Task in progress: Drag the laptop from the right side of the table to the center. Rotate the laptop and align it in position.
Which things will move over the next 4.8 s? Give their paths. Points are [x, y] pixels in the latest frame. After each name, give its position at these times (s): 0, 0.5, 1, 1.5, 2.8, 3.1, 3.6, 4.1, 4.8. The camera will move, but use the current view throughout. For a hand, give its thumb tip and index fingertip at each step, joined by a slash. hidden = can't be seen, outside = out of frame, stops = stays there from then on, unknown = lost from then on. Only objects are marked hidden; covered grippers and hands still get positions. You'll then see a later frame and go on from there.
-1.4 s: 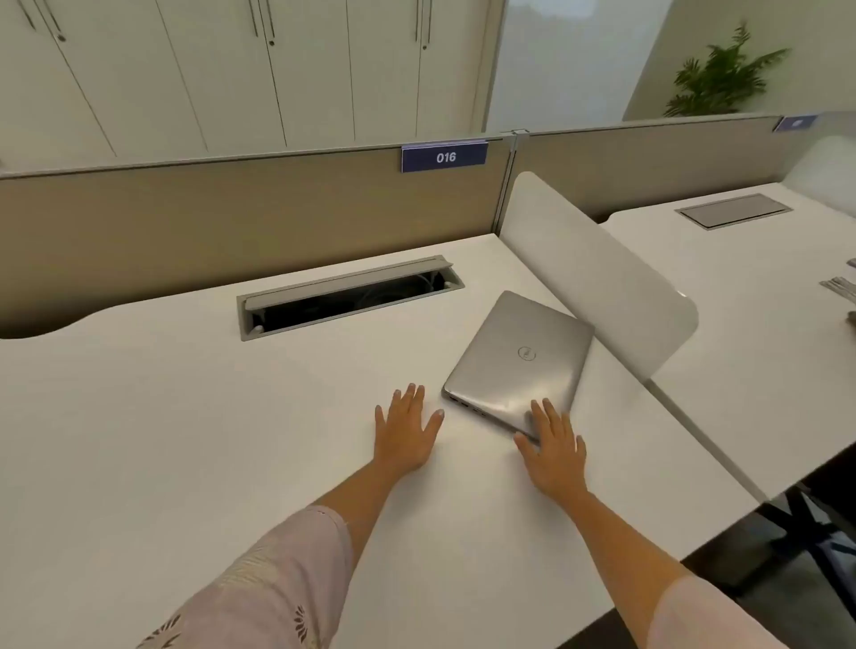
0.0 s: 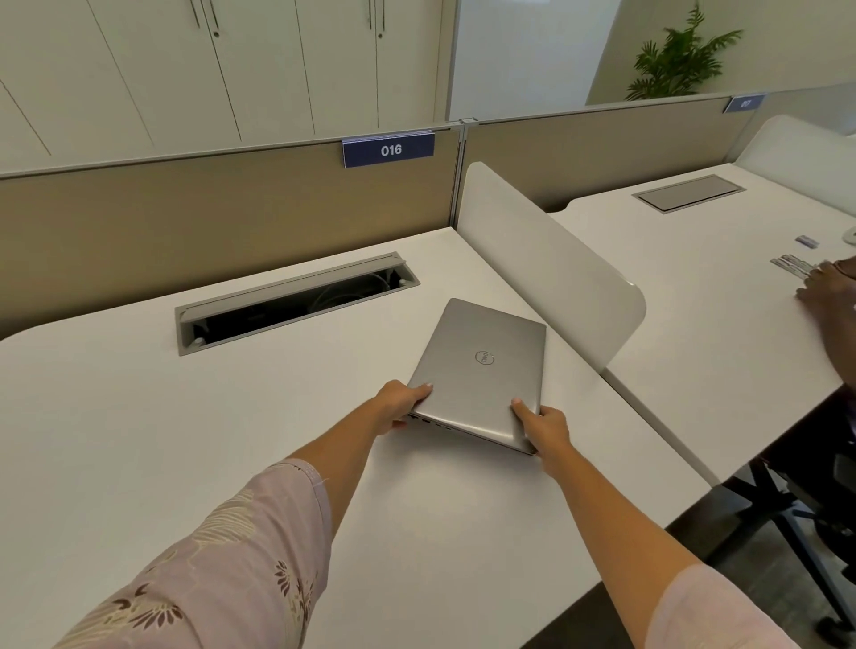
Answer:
silver Dell laptop: [484, 360] [448, 377] [341, 414] [243, 460] [233, 475] [232, 476] [239, 472] [246, 468] [234, 469]
left hand: [432, 383]/[421, 399] [388, 405]/[379, 414] [272, 469]/[268, 477] [161, 534]/[160, 546] [155, 553]/[120, 565] [160, 555]/[129, 548] [184, 567]/[96, 577] [189, 529]/[169, 597] [160, 497]/[152, 537]
right hand: [514, 400]/[521, 415] [486, 408]/[499, 424] [385, 445]/[408, 451] [290, 492]/[318, 497] [282, 514]/[330, 531] [296, 501]/[344, 512] [316, 407]/[325, 394] [301, 404]/[326, 373] [323, 394]/[336, 389]

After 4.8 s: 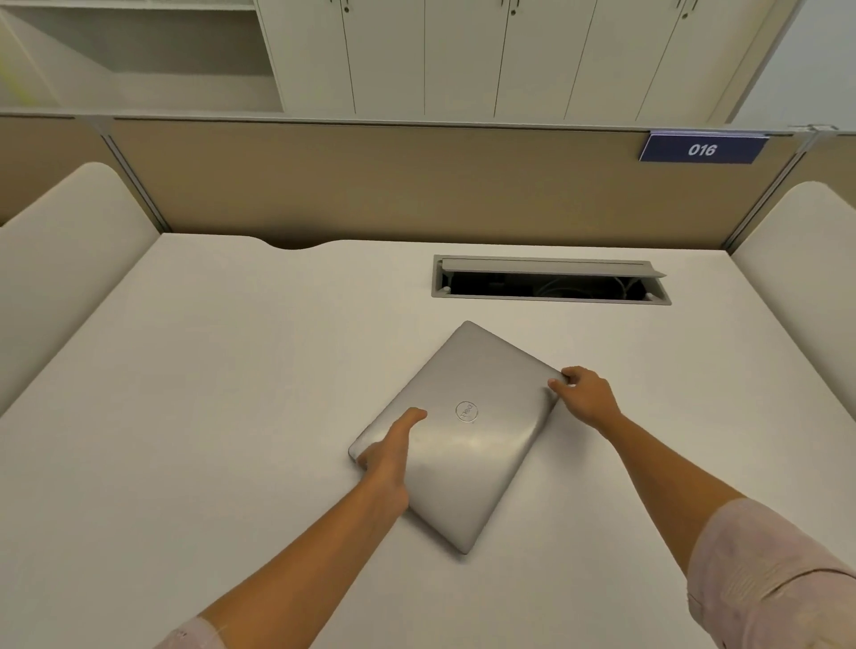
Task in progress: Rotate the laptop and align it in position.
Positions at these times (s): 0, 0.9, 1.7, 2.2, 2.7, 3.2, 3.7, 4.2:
left hand: [434, 410]/[399, 434] [425, 392]/[377, 381] [429, 486]/[417, 418] [411, 482]/[409, 413] [402, 474]/[392, 457] [394, 459]/[384, 453] stops
right hand: [552, 380]/[561, 380] [576, 411]/[580, 422] [526, 437]/[552, 413] [524, 459]/[549, 437] [516, 483]/[509, 445] [519, 482]/[504, 447] [525, 476]/[502, 440] [524, 473]/[501, 437]

